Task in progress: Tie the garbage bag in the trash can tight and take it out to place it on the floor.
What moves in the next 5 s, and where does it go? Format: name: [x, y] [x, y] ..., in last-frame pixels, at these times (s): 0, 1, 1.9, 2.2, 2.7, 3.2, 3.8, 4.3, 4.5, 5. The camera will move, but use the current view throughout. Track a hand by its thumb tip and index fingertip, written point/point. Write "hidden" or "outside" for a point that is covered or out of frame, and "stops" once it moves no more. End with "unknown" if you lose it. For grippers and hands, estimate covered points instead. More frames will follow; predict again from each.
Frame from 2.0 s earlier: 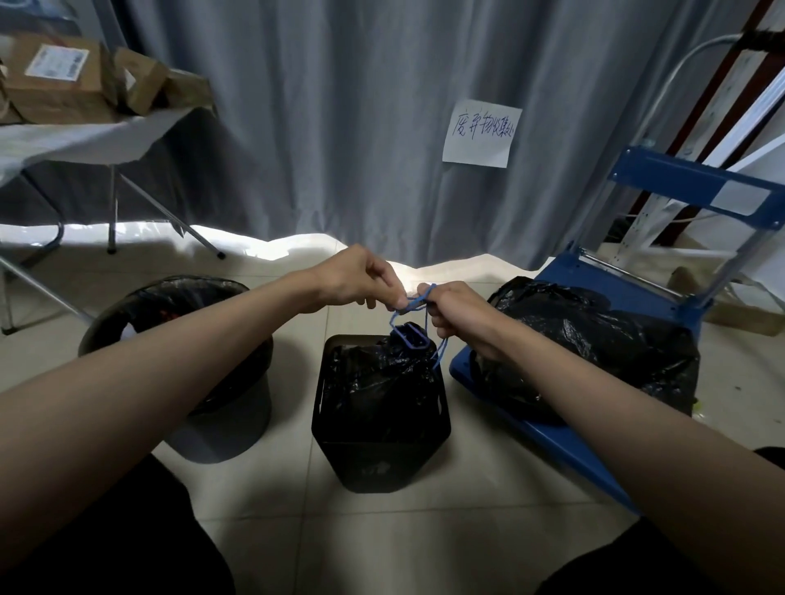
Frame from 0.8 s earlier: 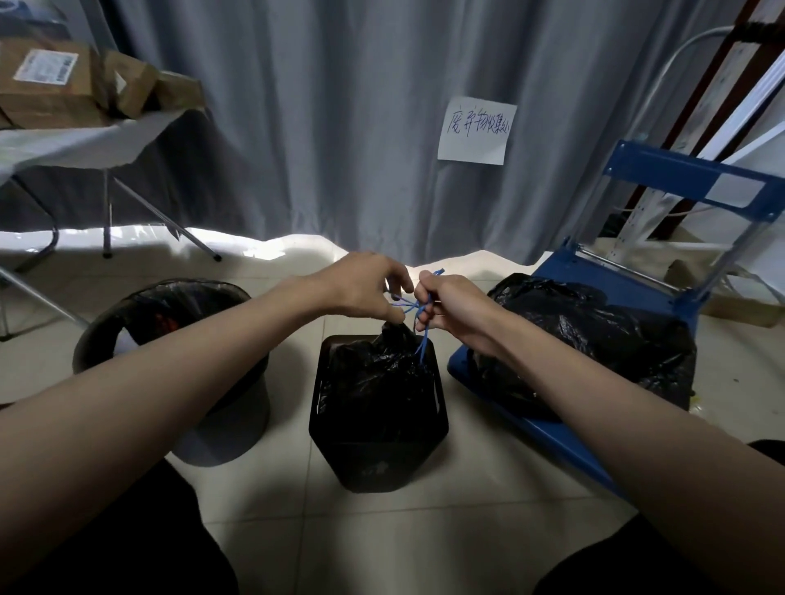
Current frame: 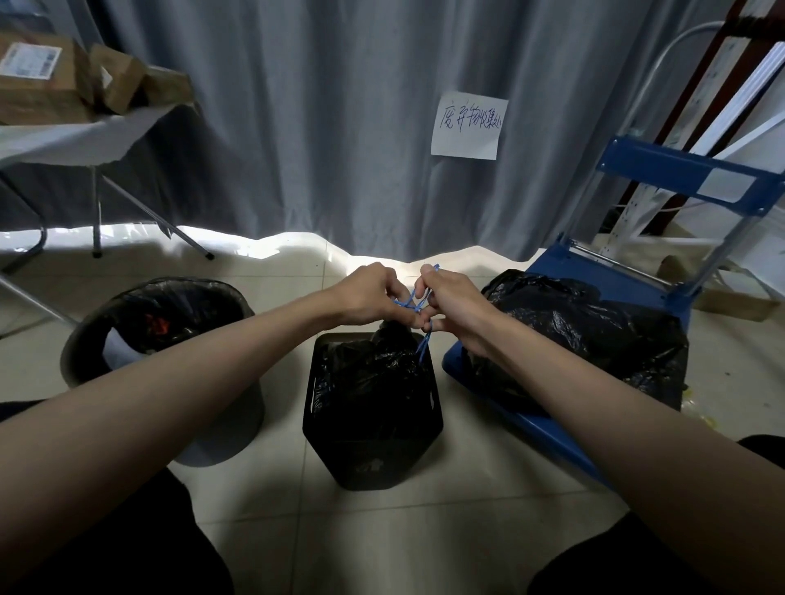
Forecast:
filled black garbage bag with blue drawstring: [375, 377] [373, 378] [373, 377] [373, 378] [372, 377] [359, 384] [370, 389] stops
left hand: [426, 322]/[399, 318] [403, 312]/[394, 331] [383, 303]/[387, 312] [384, 299]/[387, 308] [377, 290]/[379, 293] [338, 299]/[354, 310] [364, 294]/[365, 298] [372, 335]/[386, 321] [373, 332]/[378, 322] [375, 318]/[373, 324]
right hand: [423, 266]/[416, 291] [401, 308]/[388, 312] [409, 324]/[406, 315] [391, 314]/[396, 322] [430, 279]/[441, 288] [386, 416]/[412, 436] [373, 359]/[402, 369] [394, 380]/[403, 369] [400, 368]/[406, 370] [391, 372]/[394, 393]

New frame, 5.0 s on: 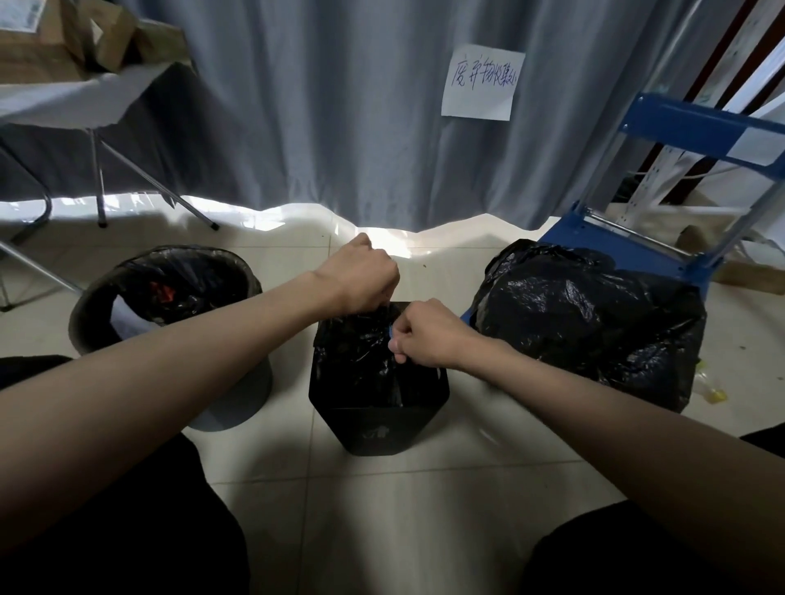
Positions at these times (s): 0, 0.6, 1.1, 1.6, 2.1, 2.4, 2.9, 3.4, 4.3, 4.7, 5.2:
left hand: [381, 286]/[379, 292] [372, 289]/[370, 288] [358, 294]/[361, 294] [379, 263]/[373, 257] [408, 260]/[405, 235] [386, 336]/[374, 327] [401, 254]/[373, 270] [357, 269]/[359, 265] [406, 307]/[398, 311] [404, 309]/[396, 313] [389, 265]/[386, 298]
right hand: [397, 340]/[400, 361] [402, 327]/[377, 337] [396, 293]/[390, 294] [390, 294]/[381, 292] [403, 282]/[401, 292] [410, 282]/[409, 286] [399, 286]/[391, 291] [406, 283]/[404, 284] [398, 282]/[395, 279] [406, 285]/[402, 289] [414, 283]/[407, 289]

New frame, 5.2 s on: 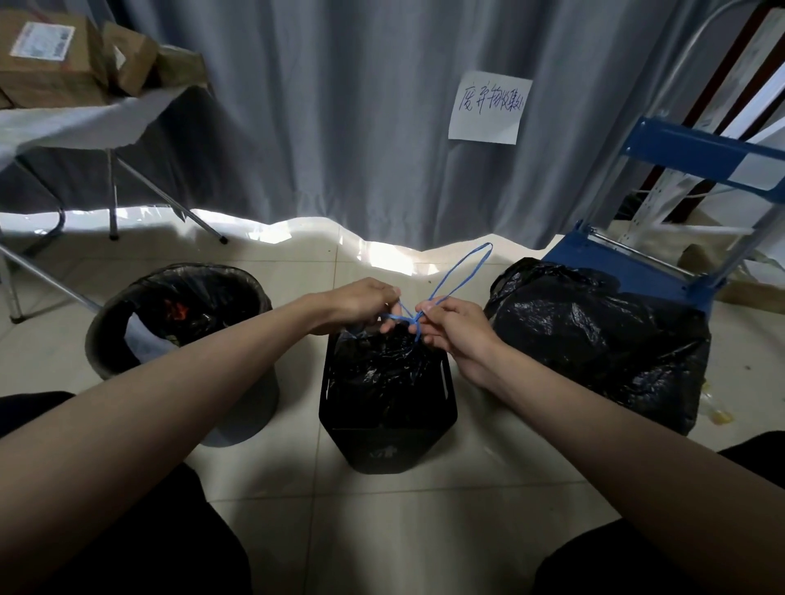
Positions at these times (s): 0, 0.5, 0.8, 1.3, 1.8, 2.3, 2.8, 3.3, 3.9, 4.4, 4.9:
left hand: [401, 288]/[397, 321] [392, 312]/[398, 326] [416, 331]/[407, 334] [419, 329]/[409, 328] [427, 334]/[424, 324] [405, 325]/[413, 329] [399, 335]/[408, 346] [402, 327]/[399, 328] [393, 330]/[395, 334] [385, 325]/[390, 327] [379, 319]/[384, 323]
right hand: [425, 306]/[417, 311] [416, 314]/[414, 315] [413, 313]/[412, 314] [430, 307]/[423, 318] [419, 322]/[422, 327] [417, 322]/[418, 302] [418, 346]/[421, 329] [399, 336]/[412, 334] [416, 345]/[412, 344] [414, 362]/[412, 362] [400, 357]/[400, 361]

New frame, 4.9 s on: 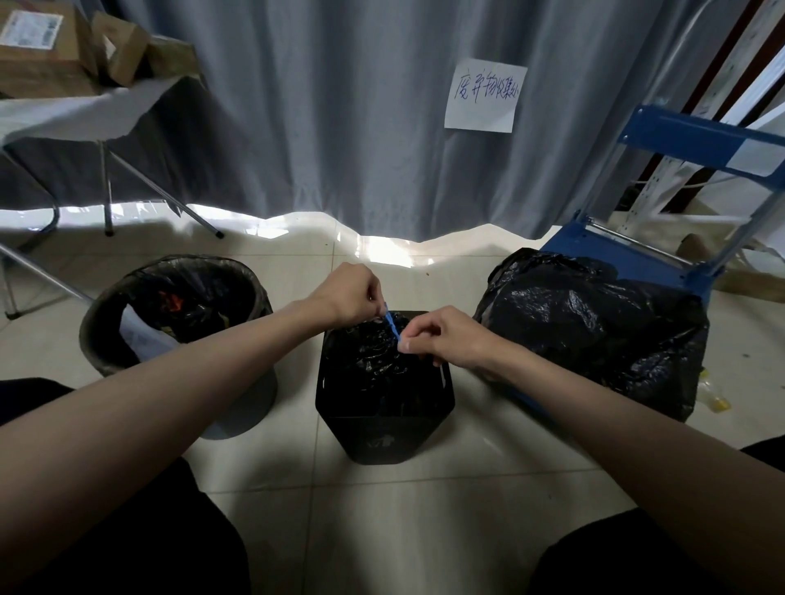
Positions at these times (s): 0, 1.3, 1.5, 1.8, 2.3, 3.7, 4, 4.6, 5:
left hand: [375, 308]/[379, 311] [379, 307]/[381, 308] [379, 308]/[381, 310] [381, 301]/[381, 303] [361, 298]/[359, 300] [386, 312]/[384, 309] [395, 314]/[394, 298] [405, 315]/[400, 310] [410, 312]/[397, 309]
right hand: [396, 344]/[396, 348] [405, 341]/[411, 366] [405, 344]/[407, 368] [400, 311]/[405, 323] [382, 297]/[383, 306] [405, 304]/[403, 299] [403, 309]/[401, 300] [407, 293]/[406, 296] [413, 297]/[414, 303]

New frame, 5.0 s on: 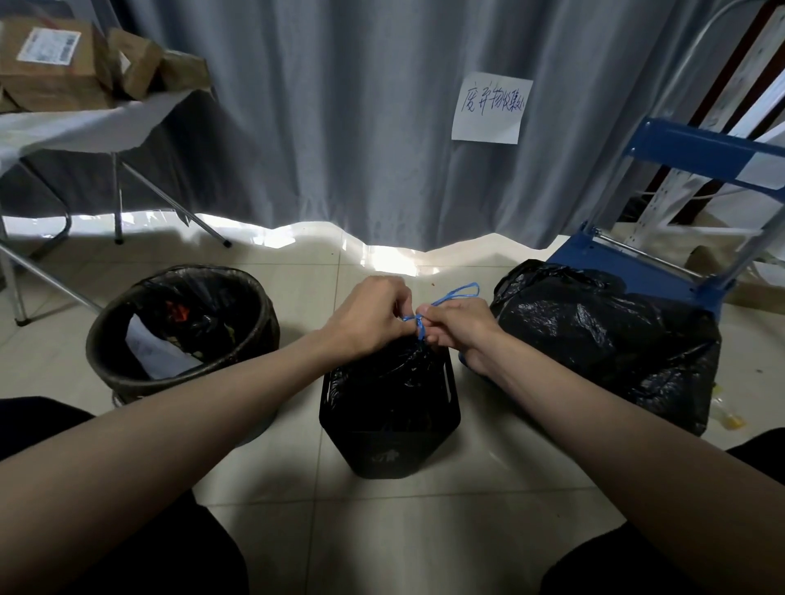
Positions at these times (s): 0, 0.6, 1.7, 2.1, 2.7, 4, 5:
filled black garbage bag with blue drawstring: [390, 385] [390, 383] [386, 387] [386, 387] [384, 390] [387, 372] [409, 205]
left hand: [416, 325]/[403, 322] [417, 333]/[408, 332] [400, 329]/[403, 332] [400, 327]/[399, 329] [384, 320]/[379, 323] [367, 306]/[377, 311] [381, 55]/[401, 47]
right hand: [419, 310]/[420, 317] [412, 319]/[409, 326] [393, 340]/[412, 339] [409, 337]/[409, 341] [403, 371]/[409, 375] [440, 323]/[422, 319] [473, 89]/[468, 74]

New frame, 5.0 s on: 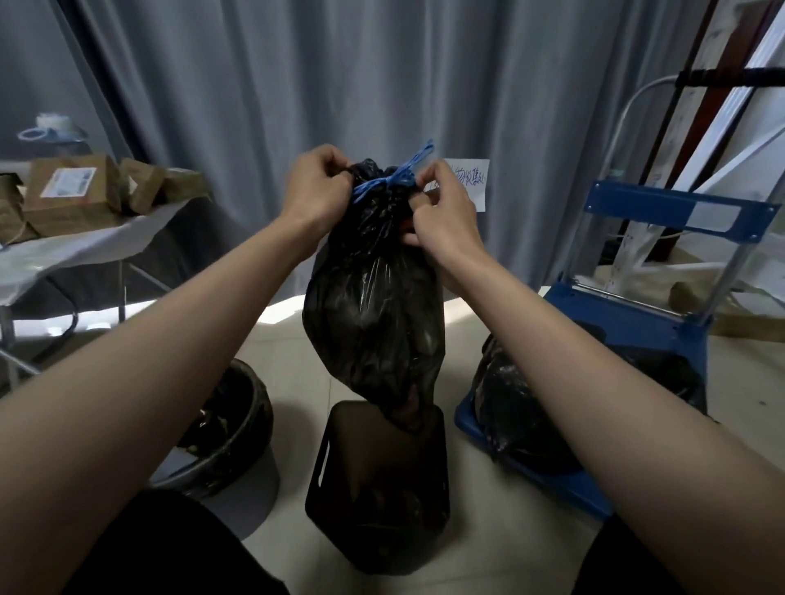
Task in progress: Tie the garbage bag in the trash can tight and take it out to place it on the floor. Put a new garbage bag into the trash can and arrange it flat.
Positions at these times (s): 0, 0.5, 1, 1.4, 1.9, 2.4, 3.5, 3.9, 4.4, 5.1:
filled black garbage bag with blue drawstring: [375, 298] [432, 255] [441, 301] [432, 329] stops
empty black garbage bag: [521, 409] [521, 409] [521, 409] [521, 409] [521, 409] [545, 398] [397, 375] [383, 449] [401, 510] [380, 469]
left hand: [341, 180]/[356, 174] [403, 177]/[411, 176] [419, 255]/[425, 255] [418, 315]/[414, 293] [460, 293]/[455, 281] [518, 422]/[505, 406] [378, 335]/[386, 322] [383, 350]/[381, 374] [387, 484]/[392, 426] [381, 449]/[380, 404]
right hand: [419, 199]/[412, 191] [468, 190]/[461, 180] [470, 262]/[464, 261] [454, 313]/[451, 296] [508, 292]/[501, 274] [567, 437]/[555, 400] [420, 309]/[423, 305] [389, 399]/[381, 372] [380, 445]/[405, 411] [410, 444]/[413, 435]

